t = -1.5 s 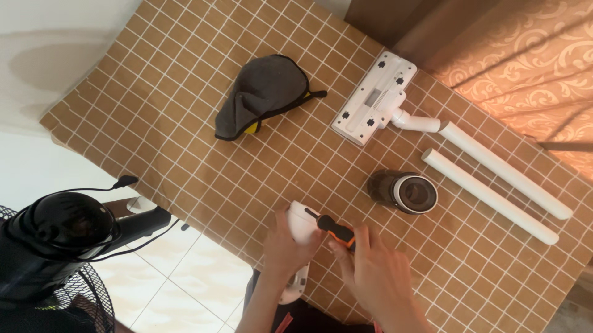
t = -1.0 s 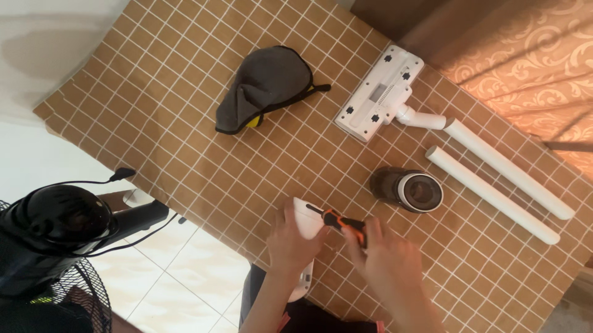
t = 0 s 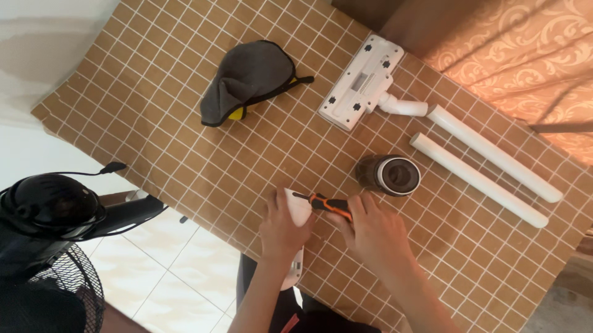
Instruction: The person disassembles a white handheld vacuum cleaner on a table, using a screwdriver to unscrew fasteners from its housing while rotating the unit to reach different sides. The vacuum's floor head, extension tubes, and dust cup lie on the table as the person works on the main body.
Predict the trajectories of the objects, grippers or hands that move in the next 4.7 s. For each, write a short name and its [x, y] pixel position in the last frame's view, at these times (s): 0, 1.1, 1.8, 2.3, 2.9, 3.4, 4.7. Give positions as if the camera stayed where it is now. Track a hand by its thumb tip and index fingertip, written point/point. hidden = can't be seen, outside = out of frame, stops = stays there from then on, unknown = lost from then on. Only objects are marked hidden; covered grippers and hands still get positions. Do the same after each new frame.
right hand: [336, 216]/[351, 209] [329, 220]/[341, 210] [335, 206]/[345, 204] [333, 211]/[350, 207] [333, 205]/[351, 207] [325, 200]/[344, 203] [332, 203]/[343, 202]

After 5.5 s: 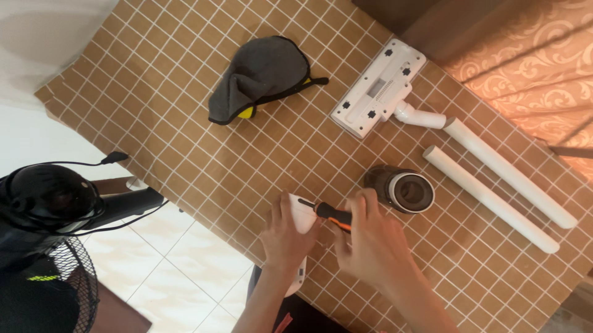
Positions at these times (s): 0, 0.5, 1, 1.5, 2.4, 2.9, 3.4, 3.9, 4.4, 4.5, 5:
white handheld vacuum body: [300, 233] [298, 230] [300, 230] [299, 229] [286, 235] [280, 232] [279, 230] [282, 234] stops
black and orange screwdriver: [335, 216] [334, 214] [338, 215] [336, 215] [341, 225] [342, 235] [342, 237] [346, 239] [347, 238] stops
left hand: [320, 218]/[286, 190] [319, 215]/[284, 190] [319, 213]/[283, 190] [318, 216]/[283, 189] [316, 228]/[298, 187] stops
right hand: [340, 232]/[353, 210] [352, 215]/[365, 214] [354, 240]/[355, 212] [340, 229]/[356, 212] [347, 241]/[354, 225] [339, 241]/[348, 238] [354, 264]/[352, 241] [347, 258]/[361, 239] [358, 262]/[364, 239] [364, 248]/[366, 237] [352, 254]/[359, 237]

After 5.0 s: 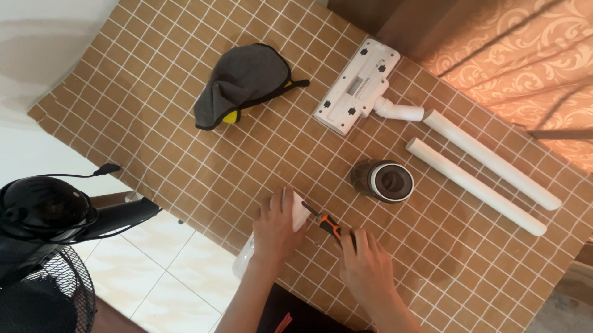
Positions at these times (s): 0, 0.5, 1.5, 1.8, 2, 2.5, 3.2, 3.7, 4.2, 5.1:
white handheld vacuum body: [273, 232] [274, 232] [274, 232] [276, 220] [267, 210] [275, 197] [283, 201] [283, 200] [286, 199] [294, 200]
black and orange screwdriver: [333, 228] [335, 229] [337, 232] [347, 235] [348, 236] [345, 244] [347, 240] [349, 242] [346, 239] [345, 239]
left hand: [303, 224]/[287, 186] [303, 223]/[288, 186] [303, 226]/[288, 186] [295, 223]/[268, 182] [281, 215]/[240, 178] [251, 201]/[223, 180] [259, 204]/[233, 185] [259, 204]/[233, 186] [263, 204]/[235, 188] [262, 205]/[241, 191]
right hand: [339, 246]/[345, 229] [337, 240]/[346, 233] [337, 245]/[346, 230] [348, 248]/[353, 235] [346, 249]/[352, 239] [345, 260]/[352, 250] [346, 253]/[352, 243] [349, 255]/[352, 252] [344, 251]/[355, 238] [353, 240]/[344, 237]

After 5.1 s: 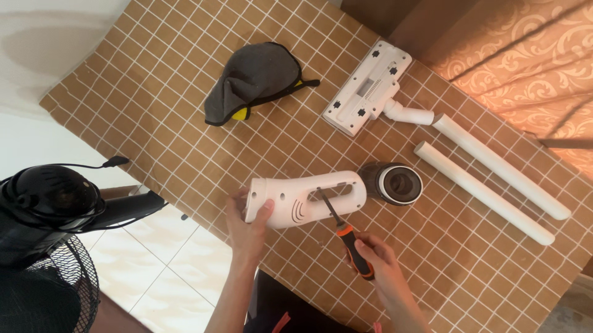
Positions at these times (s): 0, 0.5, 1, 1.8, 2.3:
black and orange screwdriver: [350, 240] [356, 231] [349, 242] [355, 241] [333, 238]
left hand: [270, 202]/[248, 188] [272, 201]/[250, 188] [275, 204]/[249, 190] [286, 224]/[252, 199] [295, 234]/[278, 198]
right hand: [359, 242]/[349, 238] [356, 242]/[364, 231] [363, 239]/[347, 245] [354, 261]/[366, 236] [337, 259]/[349, 240]

